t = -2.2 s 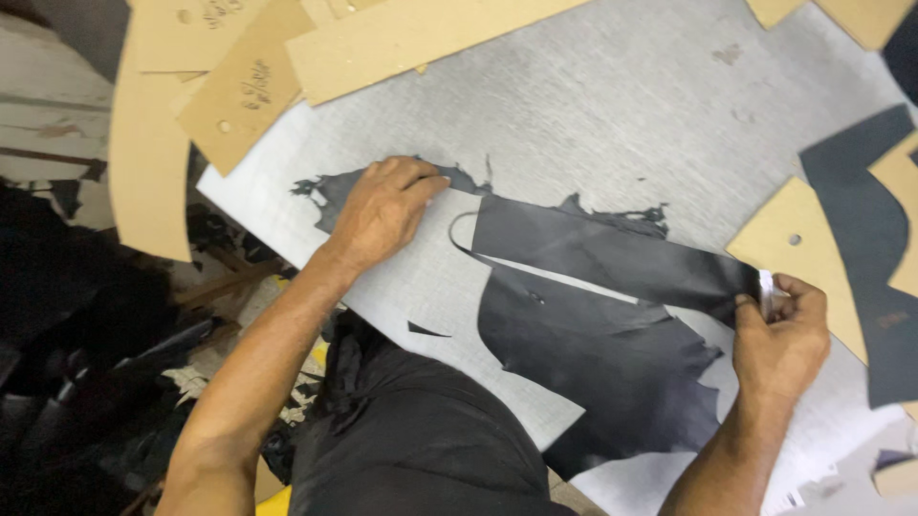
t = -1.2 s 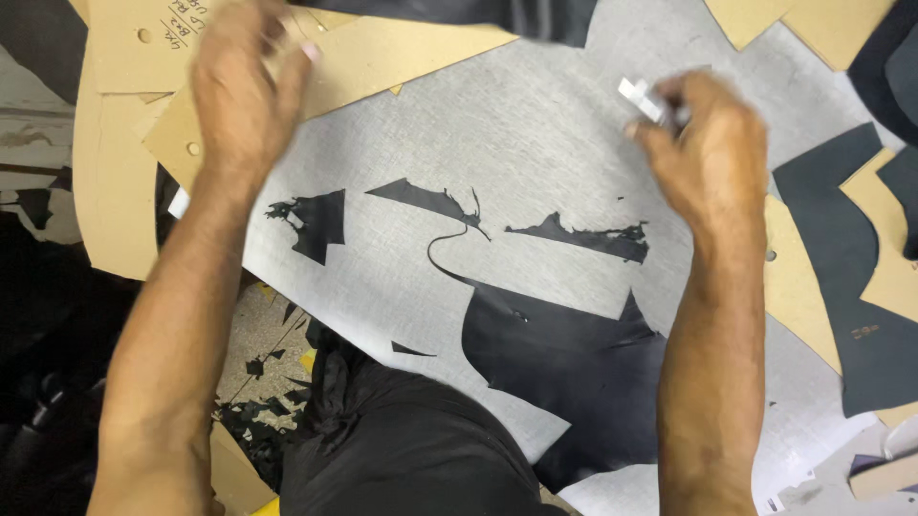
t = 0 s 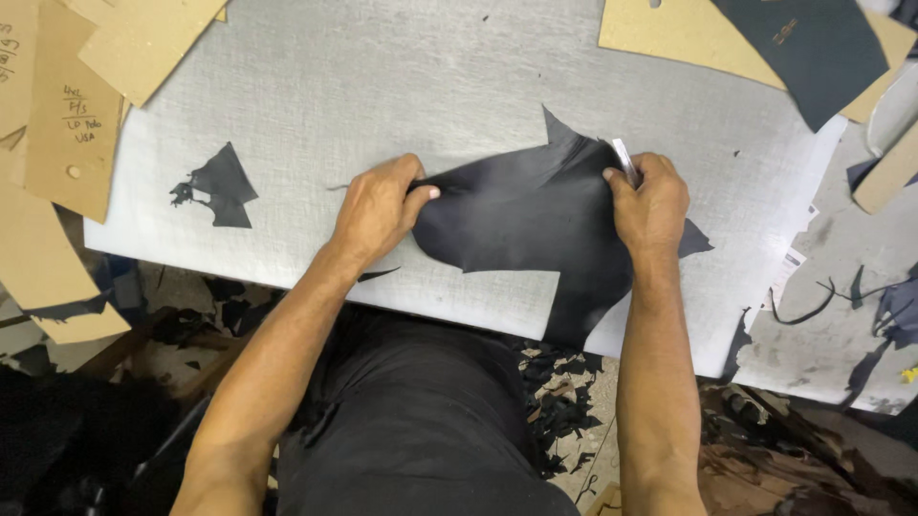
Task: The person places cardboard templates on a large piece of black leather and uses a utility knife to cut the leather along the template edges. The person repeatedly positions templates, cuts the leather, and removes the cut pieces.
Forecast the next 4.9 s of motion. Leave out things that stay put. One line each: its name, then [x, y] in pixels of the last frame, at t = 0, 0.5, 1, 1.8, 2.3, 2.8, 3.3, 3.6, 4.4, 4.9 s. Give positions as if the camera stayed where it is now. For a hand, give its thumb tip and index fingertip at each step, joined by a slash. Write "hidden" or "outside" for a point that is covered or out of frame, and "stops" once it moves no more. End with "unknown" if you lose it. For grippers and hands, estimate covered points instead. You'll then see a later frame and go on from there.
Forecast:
large black leather piece: [531, 222] [475, 158] [485, 162] [482, 158] [483, 137] stops
silver utility knife: [625, 162] [650, 137] [668, 186] [699, 171] [600, 216] [582, 302] [565, 262] [560, 241] [597, 236] [601, 235]
long rectangular cardboard template: [155, 36] [155, 36] [155, 36] [155, 36] [155, 36] outside [466, 173] [457, 171] [470, 170] [475, 175]
left hand: [433, 192]/[416, 188] [302, 107]/[287, 98] [526, 239]/[553, 147] [518, 257]/[544, 179] [275, 65]/[241, 11] [320, 110]/[305, 65] [405, 205]/[416, 163] [312, 188]/[325, 166] [319, 203]/[317, 172] [280, 189]/[283, 160]
right hand: [607, 171]/[628, 167] [621, 143]/[645, 135] [637, 183]/[654, 204] [678, 184]/[694, 189] [589, 221]/[605, 221] [570, 300]/[581, 299] [566, 261]/[591, 235] [555, 236]/[580, 211] [594, 229]/[605, 206] [600, 224]/[603, 206]

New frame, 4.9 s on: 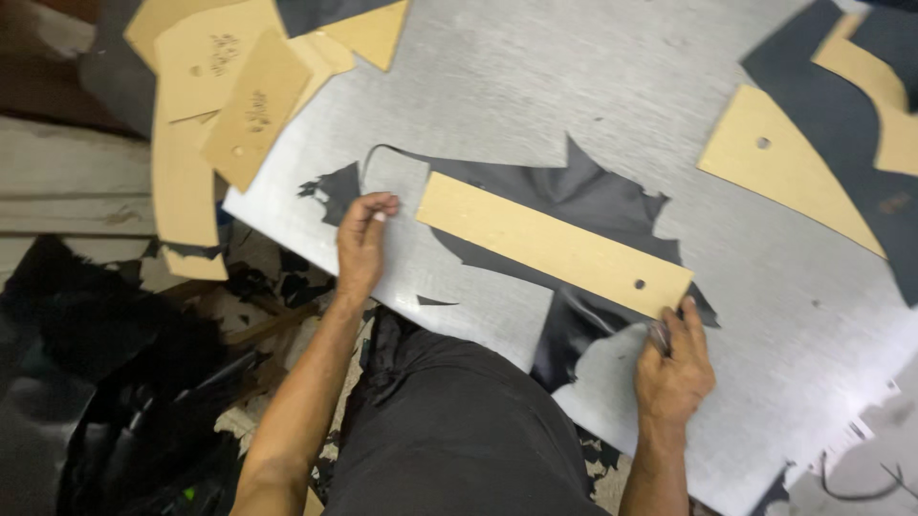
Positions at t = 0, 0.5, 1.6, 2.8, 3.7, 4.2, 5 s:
silver utility knife: [658, 337] [645, 332] [699, 352] [713, 330] [717, 354] [706, 351] [688, 348]
long rectangular cardboard template: [554, 247] [546, 242] [496, 104] [465, 48] stops
left hand: [383, 210]/[395, 188] [422, 238]/[427, 219] [358, 153]/[370, 142] [435, 171]/[457, 149] [459, 203]/[467, 192] [463, 202]/[472, 194] [438, 194]/[452, 187]
right hand: [660, 326]/[668, 310] [649, 322]/[661, 307] [695, 340]/[707, 328] [714, 319]/[724, 313] [713, 334]/[726, 333] unknown

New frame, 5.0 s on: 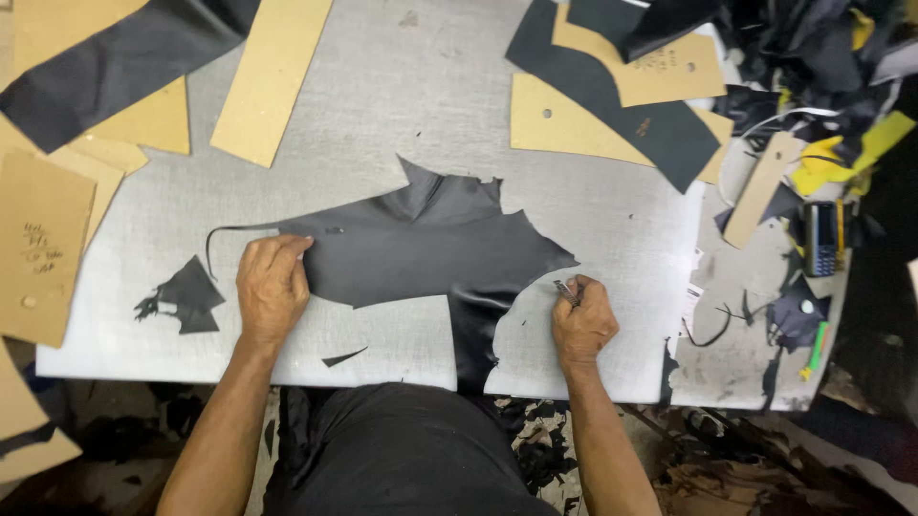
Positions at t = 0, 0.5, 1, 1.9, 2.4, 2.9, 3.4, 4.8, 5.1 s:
large black leather piece: [427, 251] [428, 242] [443, 248] [422, 206] stops
silver utility knife: [565, 291] [561, 294] [557, 296] [707, 74] [565, 302] [476, 350] [526, 323] [712, 405] [703, 410]
cardboard template with curved notch: [653, 64] [653, 64] [653, 64] [646, 72] [580, 142] [403, 258] [435, 262] [423, 260] [429, 258]
left hand: [297, 252]/[308, 240] [507, 302]/[499, 236] [459, 270]/[457, 201] [343, 305]/[300, 257] [337, 307]/[332, 288] [428, 319]/[396, 274] [391, 318]/[379, 284] [342, 313]/[335, 299] [344, 313]/[345, 298]
right hand: [573, 279]/[579, 279] [566, 281]/[572, 279] [561, 282]/[567, 281] [669, 80]/[718, 74] [574, 258]/[561, 267] [489, 325]/[486, 296] [519, 316]/[522, 284] [718, 401]/[711, 408] [699, 397]/[684, 405]

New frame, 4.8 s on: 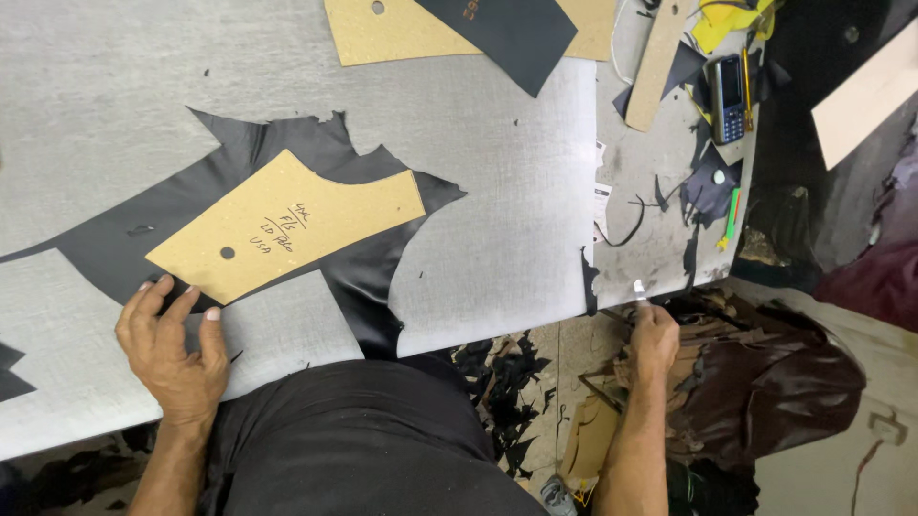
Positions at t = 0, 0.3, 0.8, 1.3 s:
silver utility knife: [640, 294] [632, 302] [628, 284] [295, 306]
left hand: [213, 310]/[197, 297] [211, 310]/[205, 294] [173, 361]/[174, 336] [267, 347]/[283, 333]
right hand: [644, 289]/[640, 296] [627, 290]/[614, 301] [616, 276]/[601, 285] [309, 297]/[286, 285]

